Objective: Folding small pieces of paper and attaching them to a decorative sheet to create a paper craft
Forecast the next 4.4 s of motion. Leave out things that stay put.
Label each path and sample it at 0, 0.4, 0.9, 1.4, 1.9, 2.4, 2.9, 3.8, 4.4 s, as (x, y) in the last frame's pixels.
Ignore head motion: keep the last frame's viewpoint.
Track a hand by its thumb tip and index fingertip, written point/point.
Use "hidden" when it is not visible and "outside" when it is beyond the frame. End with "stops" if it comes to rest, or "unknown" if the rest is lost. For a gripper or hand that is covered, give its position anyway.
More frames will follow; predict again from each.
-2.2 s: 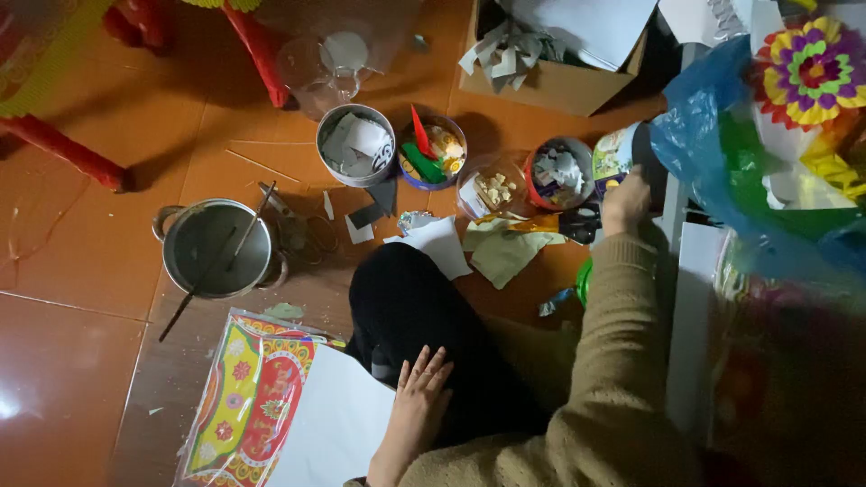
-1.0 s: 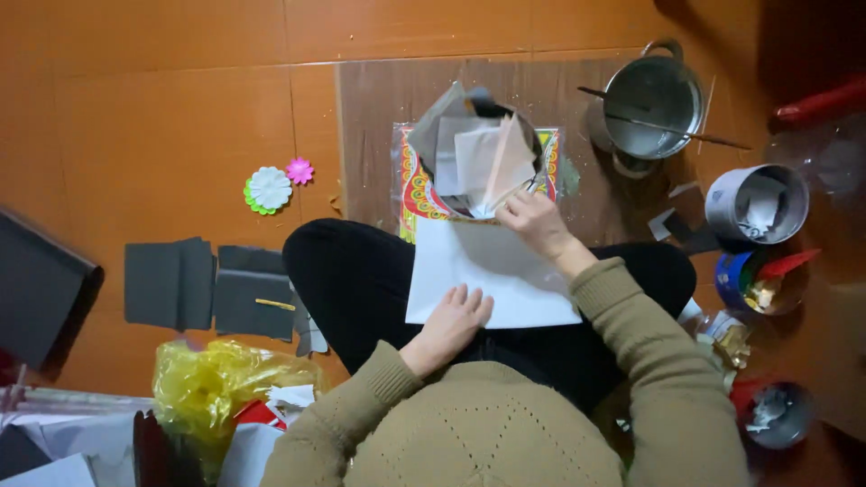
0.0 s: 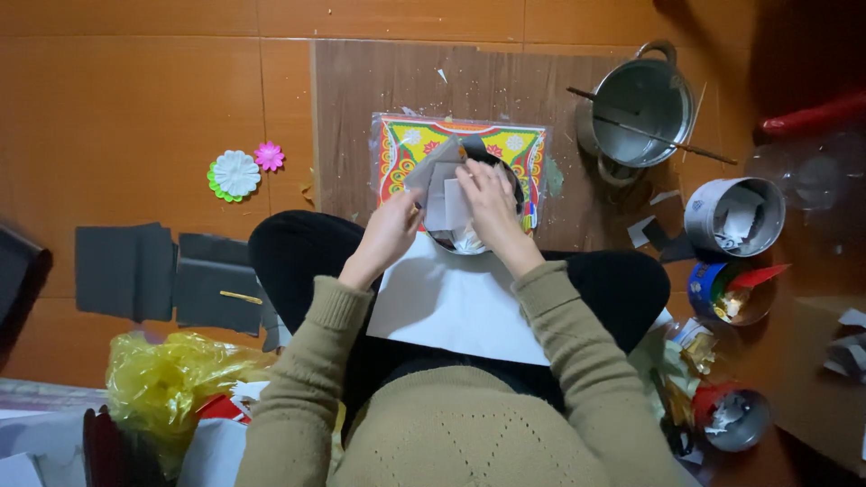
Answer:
stack of grey and white folded papers: (449, 189) (451, 192) (451, 192) (456, 195) (471, 192) (465, 194) (457, 186) (475, 218) (476, 238)
left hand: (424, 217)/(425, 195) (417, 192)/(410, 170) (423, 191)/(421, 176) (412, 185)/(405, 163) (462, 197)/(459, 195) (446, 216)/(456, 195) (469, 229)/(465, 231) (455, 243)/(462, 219) (470, 202)/(461, 189)
right hand: (473, 220)/(459, 171) (478, 200)/(469, 161) (480, 218)/(479, 211) (491, 231)/(485, 227) (490, 239)/(485, 230) (494, 230)/(485, 220) (489, 228)/(486, 221) (490, 229)/(494, 205) (494, 234)/(492, 223)

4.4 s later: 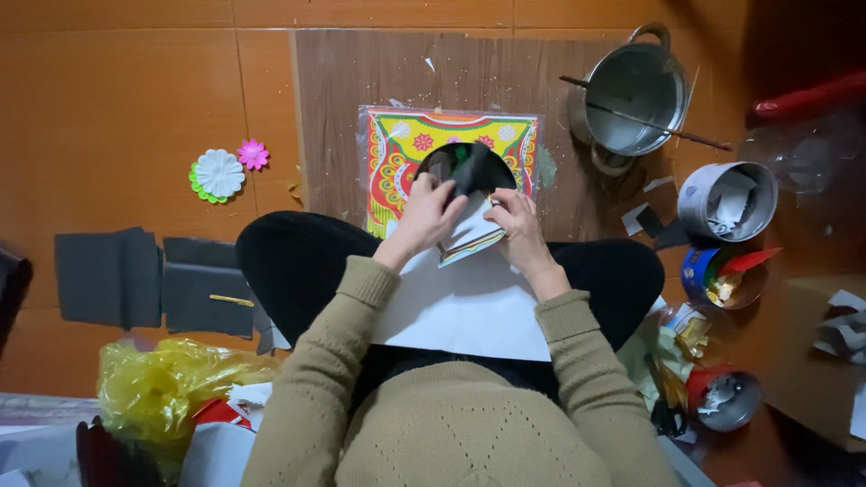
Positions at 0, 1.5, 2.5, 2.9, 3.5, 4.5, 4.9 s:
stack of grey and white folded papers: (472, 234) (475, 241) (475, 241) (472, 227) (466, 188) stops
red paper triangle: hidden hidden hidden (428, 176) (423, 222) (438, 248) (445, 241)
left hand: (465, 199)/(455, 185) (452, 197)/(443, 165) (465, 175)/(464, 173) (405, 166)/(405, 155) (389, 193)/(392, 187) (448, 225)/(447, 221) (442, 213)/(450, 214)
right hand: (490, 229)/(487, 219) (484, 233)/(493, 229) (489, 230)/(493, 226) (491, 224)/(489, 213) (465, 214)/(457, 213) (468, 235)/(469, 246) (448, 238)/(451, 221)

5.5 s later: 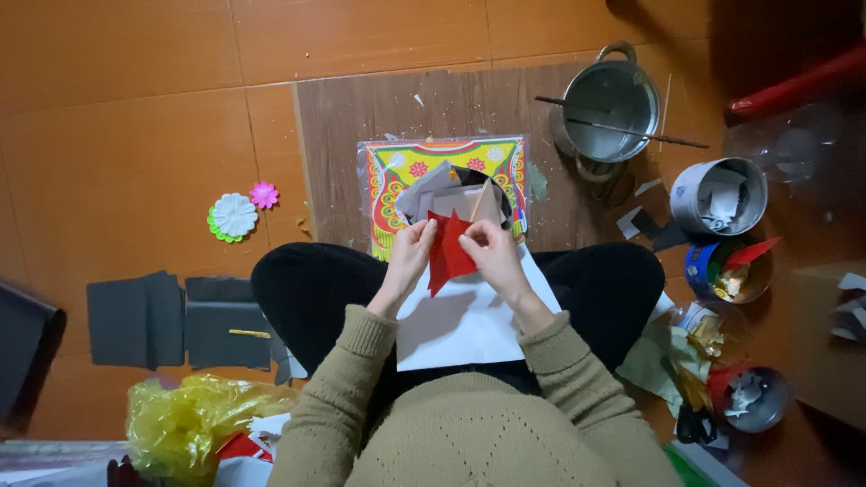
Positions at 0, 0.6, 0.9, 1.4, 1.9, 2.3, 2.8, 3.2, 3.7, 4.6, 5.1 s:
red paper triangle: (447, 253) (456, 254) (457, 277) (460, 268) (441, 274) (439, 291) (452, 275) (455, 259) (454, 278) (468, 248) (366, 215)
left hand: (433, 224)/(444, 231) (454, 232)/(458, 229) (459, 249)/(467, 247) (435, 260)/(442, 258) (440, 272)/(446, 245) (433, 299)/(445, 290) (458, 282)/(461, 297) (459, 271)/(458, 288) (456, 271)/(459, 294) (429, 272)/(431, 270) (364, 218)/(368, 222)
right hand: (460, 240)/(462, 239) (476, 235)/(474, 230) (466, 231)/(466, 235) (484, 243)/(488, 243) (475, 271)/(473, 266) (484, 275)/(475, 275) (475, 266)/(458, 259) (452, 258)/(455, 260) (461, 245)/(461, 250) (487, 218)/(489, 223) (435, 245)/(446, 239)

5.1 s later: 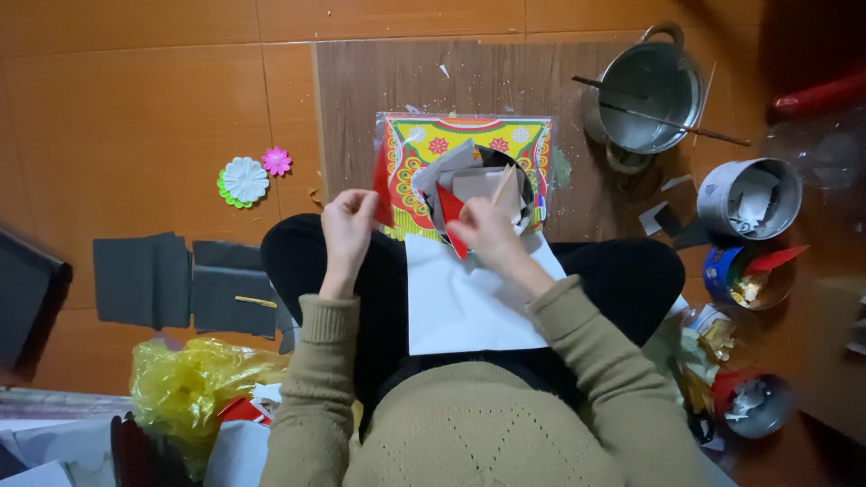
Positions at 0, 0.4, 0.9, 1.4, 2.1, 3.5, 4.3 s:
red paper triangle: (452, 216) (460, 214) (461, 240) (459, 249) (482, 226) (454, 268) (447, 229)
red paper triangle: hidden hidden hidden hidden hidden (462, 212) (487, 209)
left hand: (380, 196)/(384, 200) (405, 208)/(406, 197) (463, 231)/(472, 224) (452, 224)/(464, 212) (452, 212)/(459, 210) (447, 248)/(440, 246) (433, 233)/(432, 231)
right hand: (451, 230)/(464, 224) (469, 235)/(474, 234) (480, 241)/(480, 234) (462, 249)/(459, 252) (490, 231)/(495, 235) (469, 213)/(458, 207) (490, 236)/(492, 224)

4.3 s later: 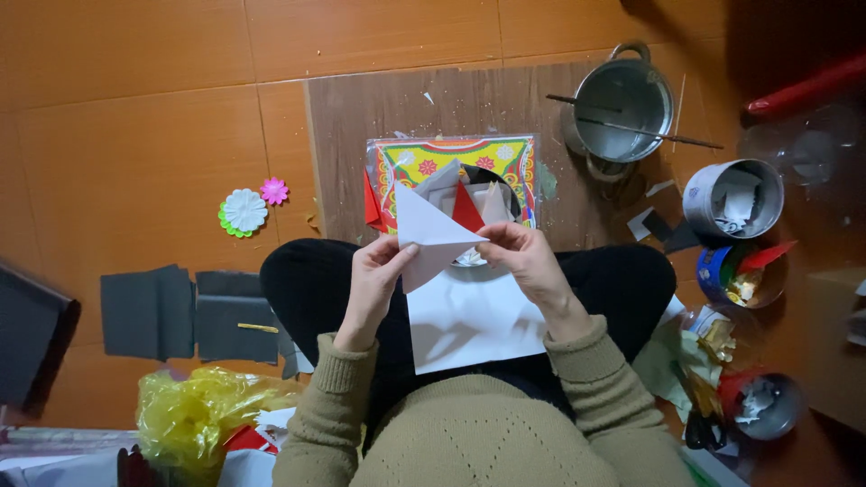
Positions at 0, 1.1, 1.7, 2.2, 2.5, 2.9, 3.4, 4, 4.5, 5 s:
red paper triangle: (430, 239) (440, 293) (442, 296) (442, 270) (440, 275) (444, 289) (449, 292) (454, 288) (459, 279) (461, 286)
left hand: (419, 245)/(419, 244) (419, 281)/(429, 278) (450, 268)/(456, 263) (413, 242)/(441, 238) (433, 262)/(441, 247) (433, 280)/(447, 273) (422, 280)/(435, 287) (462, 259)/(468, 257) (461, 254)/(466, 248) (469, 252)/(472, 247)
right hand: (476, 246)/(478, 234) (492, 264)/(484, 262) (486, 258)/(467, 268) (491, 246)/(481, 240) (489, 252)/(477, 243) (490, 267)/(484, 264) (494, 264)/(484, 266) (501, 254)/(477, 261) (470, 244)/(478, 238) (470, 240)/(480, 234)

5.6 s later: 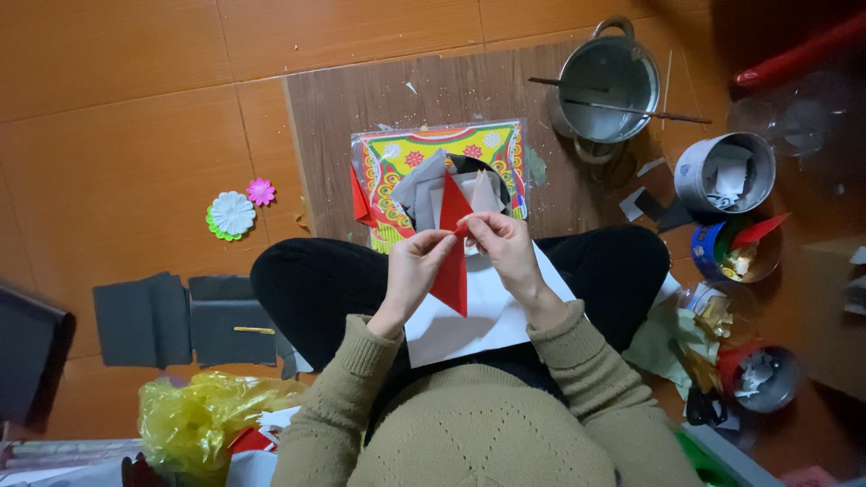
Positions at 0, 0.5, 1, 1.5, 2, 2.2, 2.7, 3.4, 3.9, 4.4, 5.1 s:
red paper triangle: (452, 275) (442, 255) (445, 253) (453, 278) (456, 272) (465, 256) (440, 245) (441, 284) (451, 270) (453, 263) (449, 269)
left hand: (455, 239)/(457, 236) (432, 222)/(432, 216) (438, 225)/(437, 222) (456, 248)/(457, 244) (454, 250)/(457, 247) (444, 256)/(448, 254) (443, 248)/(441, 233) (453, 278)/(463, 280) (459, 262)/(464, 279) (456, 260)/(461, 282) (447, 249)/(456, 275)
right hand: (465, 218)/(458, 222) (442, 257)/(443, 266) (447, 254)/(449, 261) (452, 227)/(454, 230) (451, 235)/(454, 237) (467, 216)/(472, 219) (463, 234)/(468, 230) (466, 257)/(454, 264) (453, 249)/(451, 247) (457, 232)/(457, 233) (443, 239)/(443, 239)

